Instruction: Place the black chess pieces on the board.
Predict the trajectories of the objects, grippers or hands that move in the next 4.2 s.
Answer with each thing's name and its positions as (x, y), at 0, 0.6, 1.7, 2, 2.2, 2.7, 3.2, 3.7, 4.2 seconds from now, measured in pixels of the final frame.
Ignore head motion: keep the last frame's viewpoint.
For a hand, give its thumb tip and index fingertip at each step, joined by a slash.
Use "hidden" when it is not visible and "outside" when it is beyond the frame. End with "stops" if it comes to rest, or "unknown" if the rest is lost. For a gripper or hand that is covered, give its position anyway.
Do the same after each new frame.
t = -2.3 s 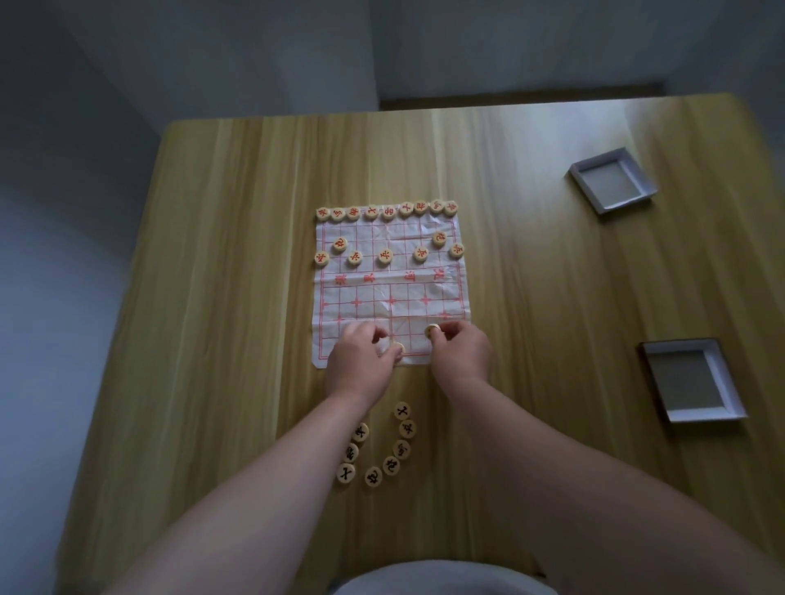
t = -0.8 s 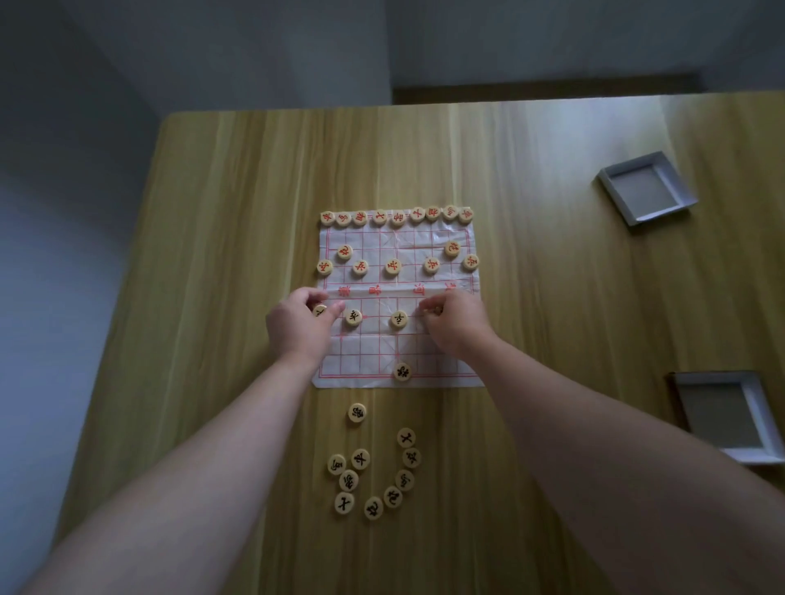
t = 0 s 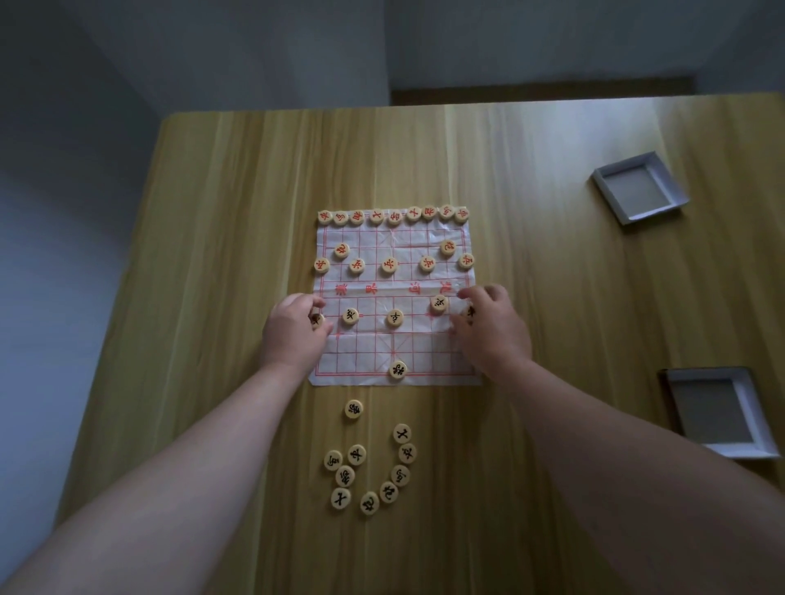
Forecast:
black soldier chess piece: (439, 303) (431, 318) stops
black elephant chess piece: (353, 409) (353, 409) (341, 440) stops
left hand: (329, 322)/(323, 306) (348, 345)/(350, 318) (331, 459)/(333, 431) (350, 495)/(341, 451) (343, 506)/(328, 466) (352, 531)/(337, 489) (355, 523)/(335, 491) (333, 482)/(323, 465) (346, 454)/(333, 452)
right hand: (454, 309)/(460, 288) (440, 344)/(435, 307) (449, 474)/(425, 430) (442, 491)/(418, 445) (440, 489)/(422, 446) (417, 512)/(403, 467) (408, 522)/(394, 474) (439, 480)/(435, 449) (444, 471)/(441, 440)

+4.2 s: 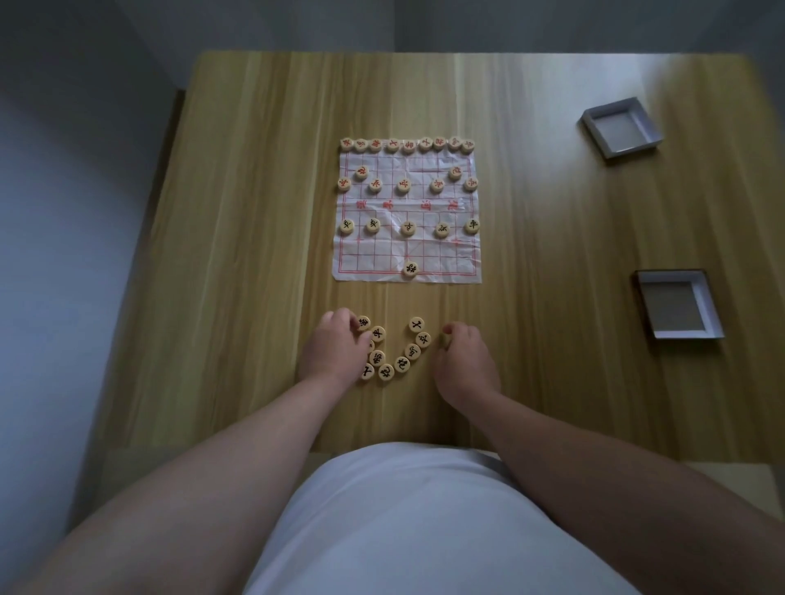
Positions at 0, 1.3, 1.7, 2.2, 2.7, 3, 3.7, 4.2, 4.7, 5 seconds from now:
black chariot chess piece: (378, 332) hidden (340, 333) (347, 313) (377, 273) (394, 250) (363, 268) (351, 279) (336, 261) (341, 263)
black chariot chess piece: (423, 339) (427, 340) (427, 340) (439, 324) (457, 286) (468, 258) (482, 222) (481, 241) (480, 262) (480, 268)
left hand: (367, 329)/(356, 327) (341, 328)/(347, 319) (346, 334)/(340, 315) (354, 308)/(354, 295) (387, 239)/(389, 236) (403, 245)/(401, 240) (375, 261)/(368, 255) (363, 274)/(354, 264) (344, 266)/(340, 255) (349, 267)/(341, 249)
right hand: (450, 343)/(447, 322) (432, 351)/(430, 325) (428, 346)/(431, 324) (434, 325)/(443, 318) (454, 290)/(460, 282) (465, 258)/(475, 253) (474, 215)/(479, 207) (476, 227)/(484, 213) (470, 261)/(473, 257) (474, 269)/(478, 256)

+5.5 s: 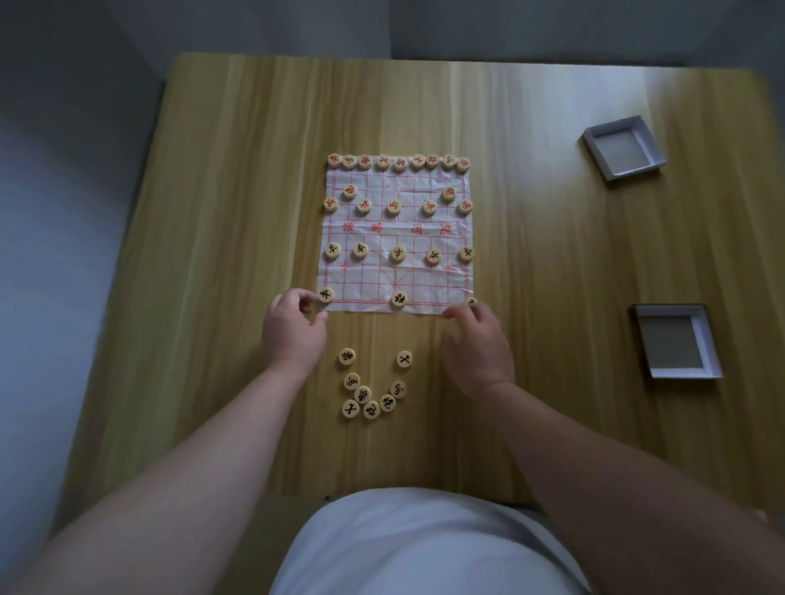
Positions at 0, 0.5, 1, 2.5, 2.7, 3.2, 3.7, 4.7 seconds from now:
black horse chess piece: (352, 382) (352, 382) (350, 380) (323, 383) (326, 369) hidden hidden hidden
left hand: (323, 312)/(316, 300) (334, 361)/(332, 353) (345, 380)/(334, 377) (325, 387)/(326, 375) (331, 372)/(334, 352) (330, 376)/(336, 361) (357, 411)/(357, 405) (372, 412)/(375, 414)
right hand: (448, 333)/(446, 313) (409, 373)/(403, 358) (401, 400)/(393, 374) (424, 399)/(408, 370) (391, 390)/(389, 367) (373, 410)/(355, 389) (394, 394)/(370, 362) (413, 363)/(404, 342)

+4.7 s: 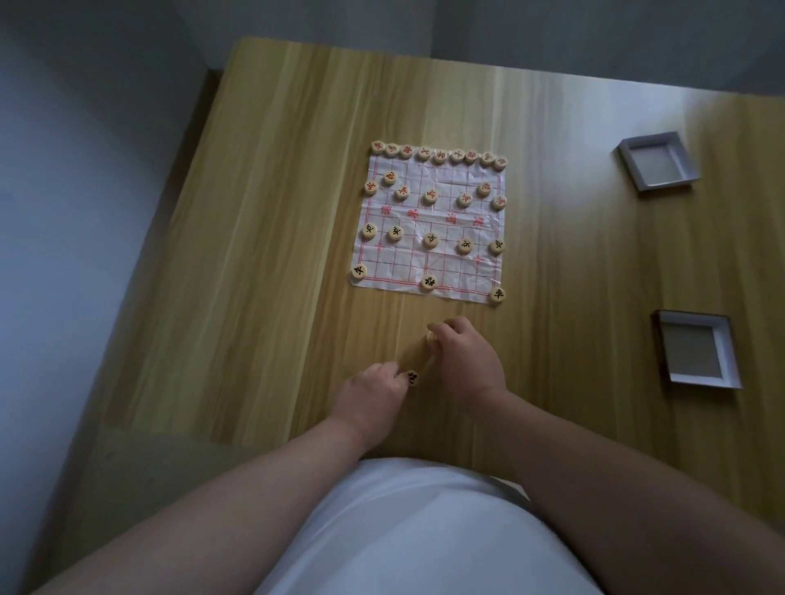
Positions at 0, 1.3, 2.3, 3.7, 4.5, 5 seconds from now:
black advisor chess piece: (430, 336) hidden hidden (445, 285) stops
black cannon chess piece: (411, 378) hidden (484, 254) stops
left hand: (396, 383)/(398, 386) (377, 369)/(382, 368) (387, 246)/(388, 233) (418, 279)/(413, 259) (400, 279)/(397, 257) (398, 284)/(394, 258)
right hand: (439, 341)/(431, 321) (414, 388)/(404, 374) (486, 252)/(480, 244) (434, 287)/(439, 271) (455, 287)/(463, 266) (488, 275)/(483, 263)

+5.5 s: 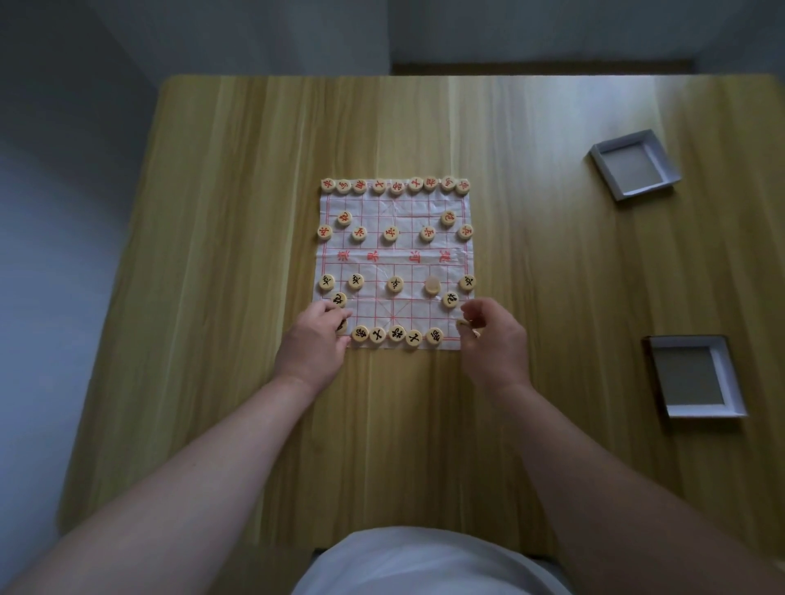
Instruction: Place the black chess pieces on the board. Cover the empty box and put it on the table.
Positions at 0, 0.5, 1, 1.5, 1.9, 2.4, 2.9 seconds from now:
printed chess box lid: (694, 377) (694, 377) (694, 377) (694, 377) (710, 351) (662, 147) (602, 206)
square cardboard box base: (635, 166) (635, 166) (635, 166) (635, 166) (635, 166) (634, 166) (574, 220)
left hand: (347, 336)/(348, 308) (346, 341)/(342, 306) (343, 348)/(341, 325) (374, 348)/(378, 328) (583, 319)/(583, 306) (649, 172)/(625, 157) (572, 209)/(561, 209)
right hand: (463, 323)/(461, 307) (461, 331)/(448, 322) (456, 342)/(450, 333) (552, 358)/(560, 338) (660, 358)/(666, 342) (693, 152)/(688, 147) (619, 213)/(627, 200)

